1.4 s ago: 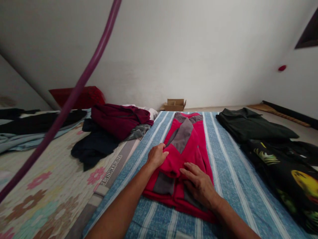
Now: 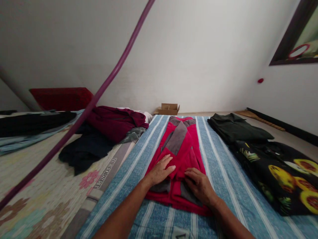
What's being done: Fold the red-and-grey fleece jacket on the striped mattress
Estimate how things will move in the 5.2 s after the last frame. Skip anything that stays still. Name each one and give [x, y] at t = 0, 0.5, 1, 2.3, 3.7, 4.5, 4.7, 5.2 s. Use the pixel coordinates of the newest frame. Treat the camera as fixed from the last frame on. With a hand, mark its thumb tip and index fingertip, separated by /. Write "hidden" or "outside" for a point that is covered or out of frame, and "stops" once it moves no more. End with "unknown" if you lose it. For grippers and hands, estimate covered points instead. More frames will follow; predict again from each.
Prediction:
left hand: [174, 167]/[173, 158] [181, 180]/[176, 159] [180, 180]/[176, 160] [181, 182]/[175, 159] [169, 170]/[169, 163] stops
right hand: [187, 179]/[182, 177] [186, 172]/[184, 163] [206, 148]/[200, 149] [187, 169]/[181, 166] [181, 176]/[177, 181] [171, 204]/[169, 210] [181, 181]/[179, 184] [184, 180]/[180, 185]

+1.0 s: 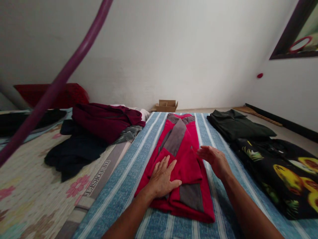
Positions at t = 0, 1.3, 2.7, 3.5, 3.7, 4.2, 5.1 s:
left hand: [179, 184]/[175, 161] [180, 186]/[173, 160] [167, 173]/[167, 165] [167, 173]/[167, 165] [167, 173]/[167, 165] [166, 173]/[167, 165] [160, 165]/[161, 158]
right hand: [207, 148]/[200, 149] [187, 173]/[180, 169] [181, 180]/[176, 185] [170, 215]/[167, 221] [181, 186]/[178, 190] [184, 185]/[180, 190] [171, 217]/[165, 190]

